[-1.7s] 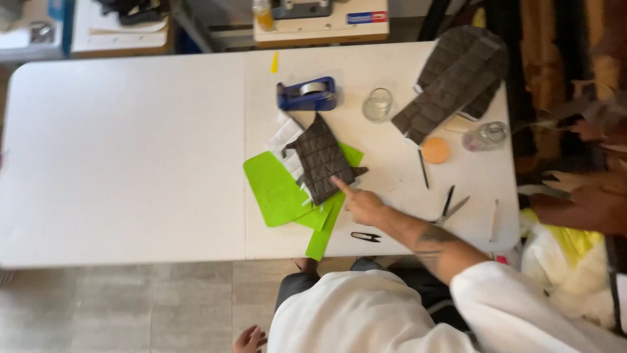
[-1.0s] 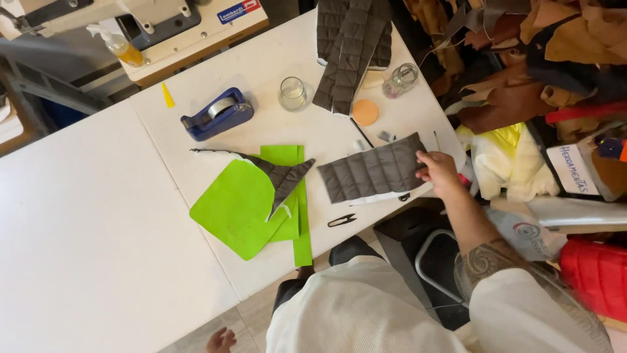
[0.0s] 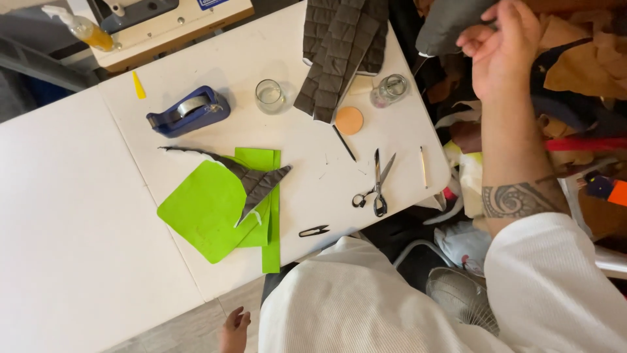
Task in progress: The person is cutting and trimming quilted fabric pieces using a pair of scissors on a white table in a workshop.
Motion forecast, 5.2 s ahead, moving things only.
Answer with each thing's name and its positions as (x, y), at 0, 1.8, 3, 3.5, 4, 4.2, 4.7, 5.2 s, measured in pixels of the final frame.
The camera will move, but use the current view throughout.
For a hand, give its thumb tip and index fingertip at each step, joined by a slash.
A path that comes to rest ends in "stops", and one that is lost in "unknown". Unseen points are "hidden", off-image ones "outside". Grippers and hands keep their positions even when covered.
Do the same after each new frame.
rectangular brown quilted scrap: (447, 24) (400, 152) stops
pair of brown quilted strips: (331, 61) (336, 57) hidden (234, 275) (211, 295) (124, 332) outside outside
rounded brown quilted panel: (345, 27) (345, 27) (341, 23) (345, 16) (224, 132) (141, 212) (56, 283) (81, 281)
left hand: (246, 313)/(243, 309) (323, 279)/(312, 274) unknown
right hand: (502, 5)/(491, 22) (331, 61)/(368, 65) (358, 41)/(376, 47) (356, 36)/(371, 24) unknown

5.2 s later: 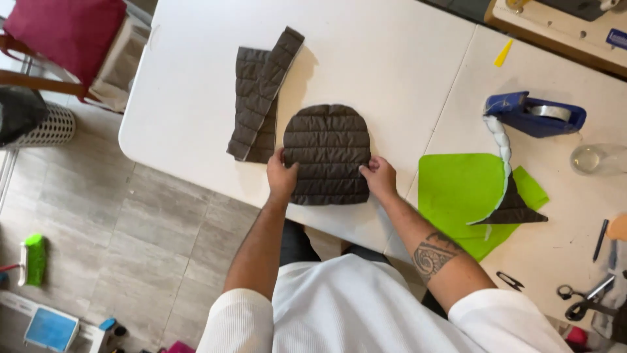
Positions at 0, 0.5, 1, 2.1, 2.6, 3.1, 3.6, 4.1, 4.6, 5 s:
rounded brown quilted panel: (327, 155) (323, 159) (328, 158) (329, 196) (458, 143) (422, 155) (372, 136) (372, 133) (364, 130) (355, 122)
rounded brown quilted panel: hidden hidden hidden (338, 151) (337, 168) (354, 186) stops
left hand: (298, 161)/(284, 145) (294, 144)/(287, 132) (304, 142)/(297, 136) (306, 200)/(316, 179) (309, 170)/(297, 138) (320, 158)/(307, 118) (341, 113)/(340, 97) (330, 113)/(332, 99) (309, 89)/(322, 91) (300, 77)/(311, 78)
right hand: (359, 165)/(370, 156) (357, 171)/(364, 177) (360, 157)/(366, 163) (362, 198)/(362, 190) (508, 171)/(514, 170) (462, 136)/(463, 129) (451, 138)/(448, 120) (423, 150)/(425, 141) (444, 152)/(419, 147) (380, 171)/(387, 152)

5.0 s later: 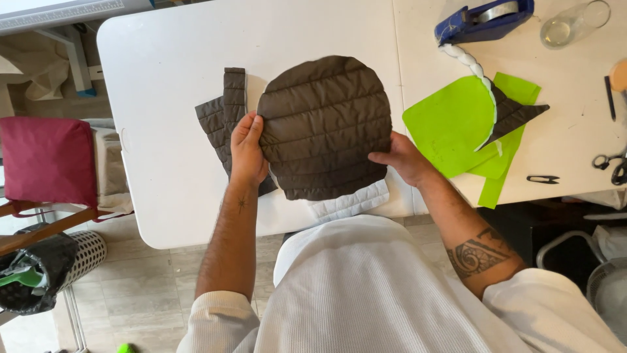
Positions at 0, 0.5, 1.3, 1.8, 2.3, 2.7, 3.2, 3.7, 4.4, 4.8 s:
rounded brown quilted panel: (324, 127) (317, 134) (330, 129) (335, 128) (338, 132) (338, 134) (339, 137) (336, 136) (334, 144) (335, 147)
left hand: (258, 118)/(268, 113) (247, 117)/(258, 110) (269, 122)/(271, 107) (277, 125)/(278, 109) (280, 128)/(282, 113) (280, 129)/(282, 115) (281, 128)/(282, 112) (285, 133)/(280, 113) (283, 132)/(277, 114) (287, 136)/(277, 112)
right hand: (368, 158)/(366, 138) (369, 177)/(367, 164) (390, 120)/(387, 125) (394, 124)/(393, 129) (396, 128)/(395, 133) (396, 129)/(395, 134) (397, 129)/(396, 133) (409, 119)/(391, 122) (391, 130)/(384, 120) (379, 150)/(378, 136)

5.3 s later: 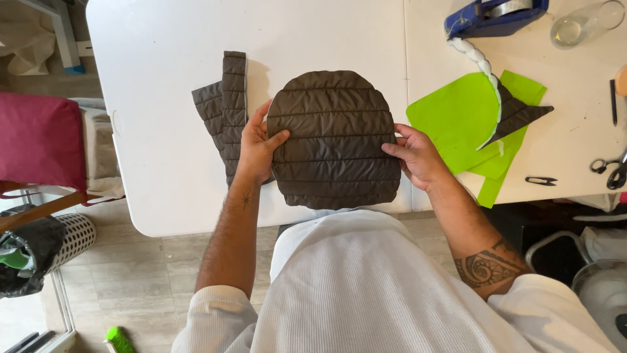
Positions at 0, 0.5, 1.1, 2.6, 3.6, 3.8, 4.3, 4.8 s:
rounded brown quilted panel: (333, 139) (334, 138) (357, 156) (439, 119) (394, 122) stops
left hand: (289, 131)/(274, 99) (289, 132)/(274, 100) (302, 176)/(284, 158) (303, 200)/(299, 196) (282, 221)/(282, 213) (269, 221)/(272, 214) (278, 169)/(266, 154) (274, 171)/(262, 157)
right hand: (381, 146)/(381, 128) (382, 145)/(383, 130) (392, 145)/(393, 139) (461, 116)/(466, 106) (378, 190)/(374, 182) (380, 202)/(377, 196) (348, 162)/(354, 150) (346, 170)/(353, 160)

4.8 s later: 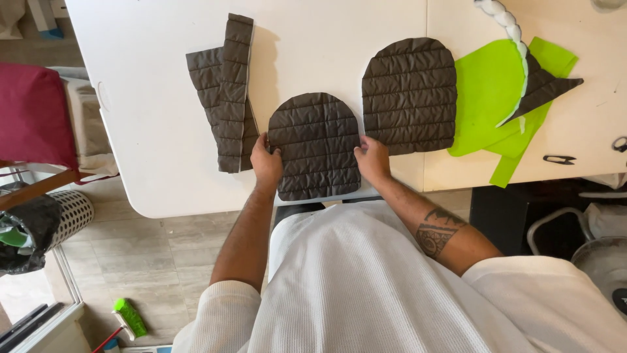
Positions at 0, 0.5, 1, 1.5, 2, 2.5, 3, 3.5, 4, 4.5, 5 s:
rounded brown quilted panel: (315, 147) (314, 147) (318, 149) (322, 136) (358, 147) (379, 156) (371, 176) (371, 177) (374, 169) (373, 172) (369, 164)
left hand: (277, 150)/(264, 134) (276, 153)/(263, 136) (279, 147)/(264, 135) (276, 146)/(275, 142) (346, 127)/(347, 114) (361, 166)/(363, 163) (361, 179)/(356, 176) (357, 179)/(350, 170) (349, 177)/(341, 152) (360, 191)/(356, 141) (337, 179)/(351, 138)
right hand: (355, 148)/(361, 138) (354, 147)/(360, 136) (350, 134)/(359, 130) (369, 132)/(366, 128) (366, 105)/(360, 91) (459, 202)/(478, 146) (407, 178)/(423, 166) (420, 160)/(435, 166) (424, 159)/(438, 161) (404, 155)/(401, 149) (404, 146)/(405, 140)

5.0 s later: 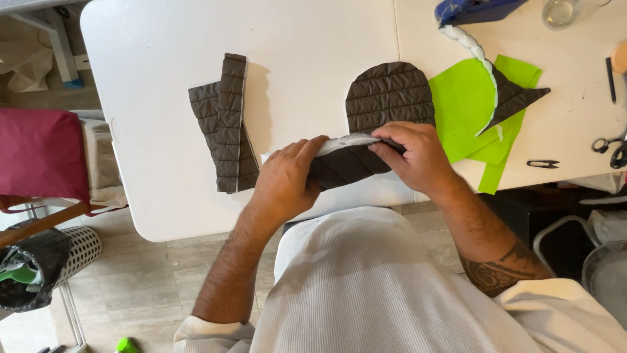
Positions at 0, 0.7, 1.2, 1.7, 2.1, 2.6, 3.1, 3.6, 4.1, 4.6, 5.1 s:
rounded brown quilted panel: (345, 164) (350, 178) (398, 159) (440, 150) (432, 158) (393, 179) (355, 179) (420, 151) (430, 171) (421, 177) (379, 181)
large metal scissors: (617, 147) (617, 147) (617, 147) (621, 135) (618, 141) (581, 149) (438, 187) (469, 110) (490, 126) (486, 132) (469, 190)
left hand: (317, 179)/(326, 141) (338, 164)/(329, 158) (385, 147)/(374, 146) (426, 142)/(413, 145) (417, 150)/(405, 152) (376, 157)/(367, 161) (325, 150)/(323, 164) (395, 164)/(381, 162) (399, 176)/(389, 177) (379, 166)/(380, 176) (349, 151)/(348, 165)
right hand: (372, 143)/(372, 138) (387, 155)/(390, 146) (542, 152)/(553, 149) (592, 140)/(614, 148) (593, 153)/(596, 159) (558, 159)/(563, 153) (450, 218)/(441, 193) (425, 166)/(437, 149) (439, 164)/(456, 142) (440, 166)/(452, 129) (479, 217)/(472, 206)

